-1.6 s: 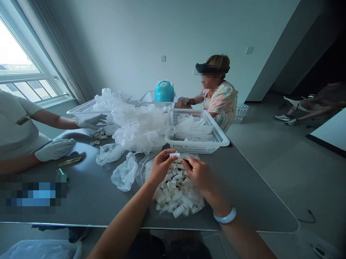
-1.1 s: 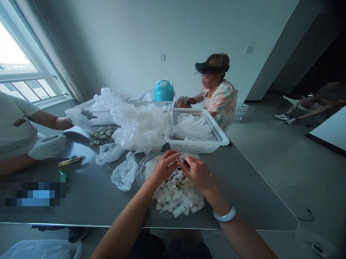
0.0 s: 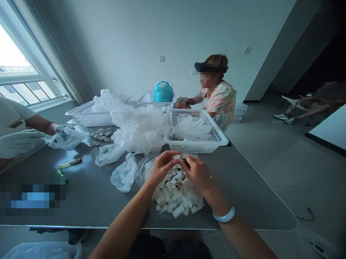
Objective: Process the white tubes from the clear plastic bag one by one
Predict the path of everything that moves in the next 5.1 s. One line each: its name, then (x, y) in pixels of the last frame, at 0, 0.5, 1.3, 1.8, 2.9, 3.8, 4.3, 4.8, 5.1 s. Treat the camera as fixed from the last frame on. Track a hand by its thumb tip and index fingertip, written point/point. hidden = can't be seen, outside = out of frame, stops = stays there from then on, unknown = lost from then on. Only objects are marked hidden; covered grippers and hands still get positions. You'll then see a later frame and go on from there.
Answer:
yellow utility knife: (196, 168) (196, 169) (196, 170) (196, 170) (213, 168) (211, 175) stops
small white tube: (177, 157) (176, 155) (178, 157) (178, 156) (175, 157) (174, 158) (173, 158) (170, 154) (177, 157)
left hand: (177, 160)/(178, 156) (177, 161)/(175, 151) (179, 162)/(179, 153) (181, 163)/(181, 151) (176, 162)/(176, 154) (175, 161)/(174, 156) (172, 159)/(176, 154) (172, 156)/(167, 156) (177, 161)/(179, 162)
right hand: (180, 161)/(184, 165) (181, 160)/(185, 167) (180, 162)/(184, 167) (182, 160)/(186, 167) (190, 154)/(192, 160) (179, 159)/(178, 155) (178, 167)/(170, 170) (185, 154)/(182, 153) (180, 156)/(175, 156)

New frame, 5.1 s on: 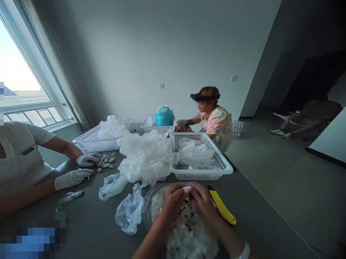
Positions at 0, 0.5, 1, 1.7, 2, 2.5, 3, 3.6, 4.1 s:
small white tube: (187, 189) (186, 191) (187, 197) (158, 205) (133, 218) (190, 196) (213, 213) (213, 199) hidden
small translucent plastic bag: (130, 212) (130, 212) (130, 212) (136, 212) (137, 219) (172, 206) (189, 210) (190, 207) (189, 205)
left hand: (187, 195)/(189, 196) (184, 191)/(183, 196) (186, 194)/(187, 199) (126, 212)/(126, 199) (132, 214)/(136, 214) (161, 216)/(164, 207) (171, 204)/(177, 206) (177, 230)/(176, 230) (182, 229)/(178, 228)
right hand: (190, 189)/(184, 189) (189, 192)/(187, 193) (190, 196)/(186, 191) (159, 205)/(158, 204) (132, 214)/(136, 217) (191, 200)/(188, 193) (211, 219)/(205, 212) (215, 201)/(208, 196) (196, 215)/(187, 203)

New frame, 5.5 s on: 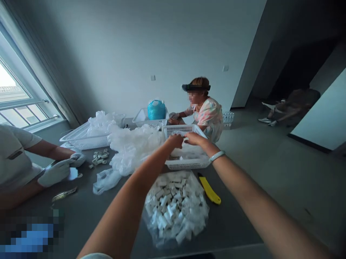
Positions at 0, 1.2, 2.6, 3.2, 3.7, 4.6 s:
left hand: (184, 147)/(185, 140) (172, 188)/(175, 184) (174, 185)/(175, 179) (174, 186)/(175, 180) (168, 182)/(171, 178) (178, 190)/(176, 183)
right hand: (181, 140)/(181, 138) (182, 183)/(175, 181) (181, 191)/(172, 196) (179, 191)/(171, 197) (176, 194)/(175, 194) (181, 187)/(177, 186)

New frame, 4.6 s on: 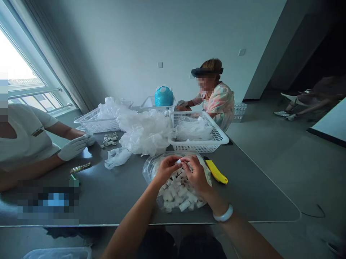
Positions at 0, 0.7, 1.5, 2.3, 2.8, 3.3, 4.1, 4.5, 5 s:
left hand: (182, 165)/(181, 160) (181, 169)/(183, 166) (178, 162)/(178, 158) (182, 169)/(175, 147) (180, 164)/(179, 159) (179, 162)/(179, 159) (174, 161)/(176, 158) (180, 164)/(180, 160) (179, 163)/(179, 158)
right hand: (185, 162)/(181, 161) (184, 167)/(175, 169) (184, 163)/(182, 160) (183, 161)/(182, 160) (183, 162)/(180, 158) (189, 162)/(183, 159) (186, 165)/(183, 168) (186, 159)/(182, 161) (183, 162)/(182, 159)

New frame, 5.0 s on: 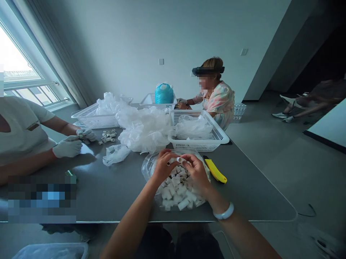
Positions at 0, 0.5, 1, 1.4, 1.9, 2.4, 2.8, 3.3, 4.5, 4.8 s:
right hand: (183, 161)/(181, 158) (184, 162)/(181, 158) (184, 161)/(181, 159) (186, 162)/(184, 162) (187, 162)/(180, 163) (186, 166)/(178, 169) (183, 168)/(176, 174) stops

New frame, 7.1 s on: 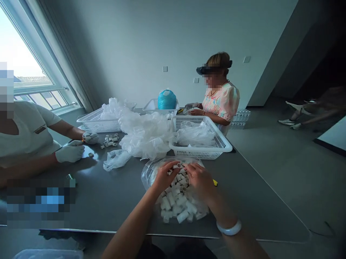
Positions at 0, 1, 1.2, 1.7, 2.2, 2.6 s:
right hand: (187, 169)/(182, 166) (183, 168)/(188, 172) stops

